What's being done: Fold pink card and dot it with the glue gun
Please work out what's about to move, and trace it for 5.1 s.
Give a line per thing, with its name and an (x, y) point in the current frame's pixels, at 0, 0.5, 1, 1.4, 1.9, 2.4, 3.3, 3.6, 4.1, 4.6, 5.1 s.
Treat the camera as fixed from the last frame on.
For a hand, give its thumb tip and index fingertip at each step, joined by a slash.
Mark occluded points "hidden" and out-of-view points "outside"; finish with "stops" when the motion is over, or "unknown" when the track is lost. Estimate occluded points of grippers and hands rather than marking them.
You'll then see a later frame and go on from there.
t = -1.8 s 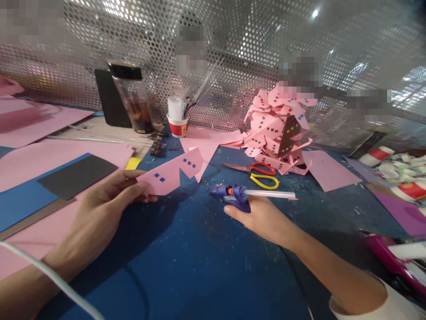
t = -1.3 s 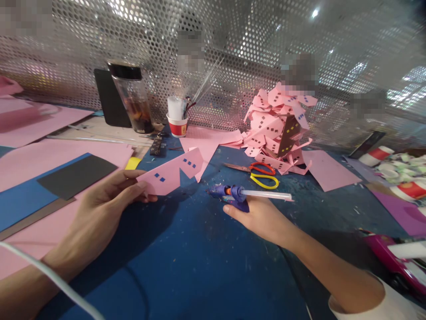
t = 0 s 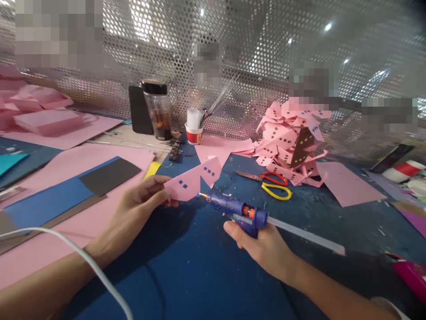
pink card cutout with blue dots: (195, 179) (201, 185) stops
blue hot glue gun: (238, 212) (231, 219) (229, 218) (229, 218) (227, 222) (226, 221) (228, 219) (228, 219) (225, 223) stops
left hand: (174, 190)/(178, 186) (182, 194)/(184, 190) stops
right hand: (228, 224)/(237, 240) (224, 226)/(228, 234) (223, 227)/(228, 235) (223, 226)/(227, 234) (222, 229)/(231, 238) (221, 229)/(229, 236) (223, 226)/(226, 231) (223, 226)/(226, 232) (221, 229)/(231, 239) stops

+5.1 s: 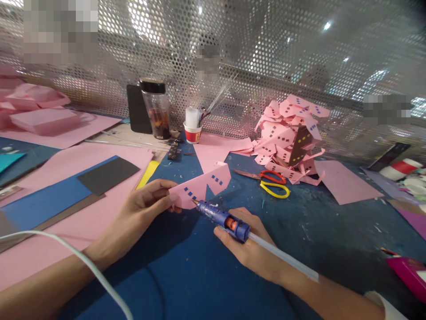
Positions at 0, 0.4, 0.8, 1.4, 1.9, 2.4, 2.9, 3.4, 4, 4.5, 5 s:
pink card cutout with blue dots: (200, 186) (199, 183) (199, 183) (203, 189) (206, 190) (208, 191) (207, 194) (210, 200) (217, 218) (221, 219) (222, 213)
blue hot glue gun: (223, 220) (238, 213) (254, 200) (277, 209) (281, 205) (303, 220) (322, 222) (318, 221) (346, 247) stops
left hand: (180, 195)/(183, 192) (179, 192)/(182, 189) (180, 193)/(180, 192) (181, 198)/(179, 190) (180, 197)/(181, 193) (179, 195)/(184, 192) (182, 199)/(185, 191) (185, 203)/(187, 195) (187, 210)/(194, 200) (185, 204)/(192, 192) (185, 204)/(189, 200)
right hand: (219, 227)/(229, 237) (228, 220)/(234, 230) (241, 206)/(242, 211) (281, 216)/(280, 209) (289, 214)/(287, 205) (307, 228)/(310, 219) (325, 233)/(331, 225) (323, 232)/(327, 225) (259, 219)/(246, 200) (257, 219)/(254, 224) (260, 217)/(256, 221)

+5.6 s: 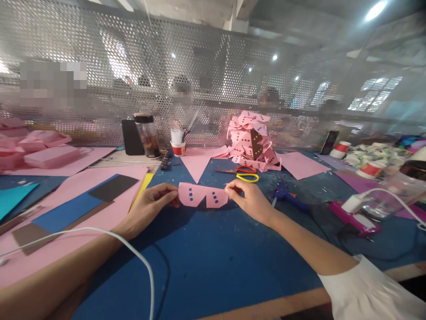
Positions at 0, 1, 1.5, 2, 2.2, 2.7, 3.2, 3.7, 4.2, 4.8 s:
pink card cutout with blue dots: (204, 195) (201, 197) (201, 203) stops
left hand: (182, 191)/(181, 196) (178, 191)/(181, 183) (178, 197)/(183, 198) (173, 195)/(177, 201) (174, 194)/(178, 201) stops

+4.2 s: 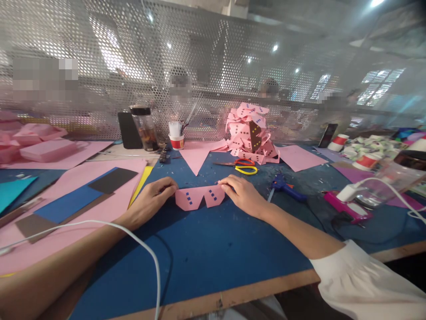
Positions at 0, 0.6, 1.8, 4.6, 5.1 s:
pink card cutout with blue dots: (201, 196) (201, 195) (199, 197) (249, 101) (249, 104)
left hand: (176, 186)/(175, 194) (176, 187)/(175, 194) (173, 181)/(179, 185) unknown
right hand: (223, 186)/(219, 188) (223, 186)/(219, 187) (224, 185)/(219, 186) (258, 98)/(259, 98) (257, 102)/(259, 101)

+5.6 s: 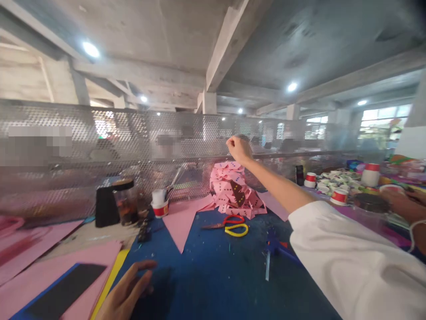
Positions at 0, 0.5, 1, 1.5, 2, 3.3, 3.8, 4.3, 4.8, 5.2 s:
plain pink triangular card: (180, 223) (180, 223) (180, 223) (180, 223) (176, 219) (189, 276) (201, 314) outside outside outside
right hand: (229, 142)/(228, 145) (181, 278)/(183, 273) (228, 244)/(226, 250) (229, 252)/(227, 255) (230, 249)/(228, 255) (240, 274)/(229, 276) outside outside outside outside

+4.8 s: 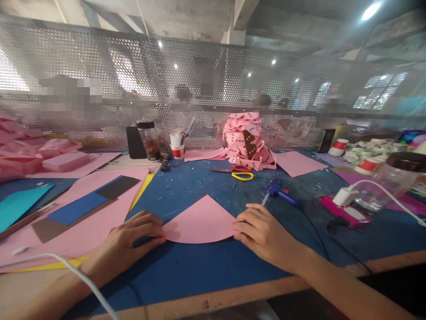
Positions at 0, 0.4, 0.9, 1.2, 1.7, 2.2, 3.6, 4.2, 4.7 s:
plain pink triangular card: (202, 223) (203, 223) (204, 222) (203, 221) (203, 220) (204, 216) (204, 206) (203, 204) (201, 205)
left hand: (159, 238)/(162, 239) (163, 240)/(167, 240) (173, 235)/(172, 241) (180, 237)/(177, 242) (183, 237)/(180, 242) (184, 230)/(181, 236) (187, 216)/(186, 220) (186, 217)/(185, 221) (185, 219)/(182, 223)
right hand: (238, 233)/(233, 232) (236, 236)/(233, 235) (233, 238)/(231, 237) (222, 241)/(223, 237) (220, 240)/(221, 238) (221, 231)/(221, 232) (215, 217)/(217, 219) (210, 218)/(212, 219) (210, 217)/(212, 219)

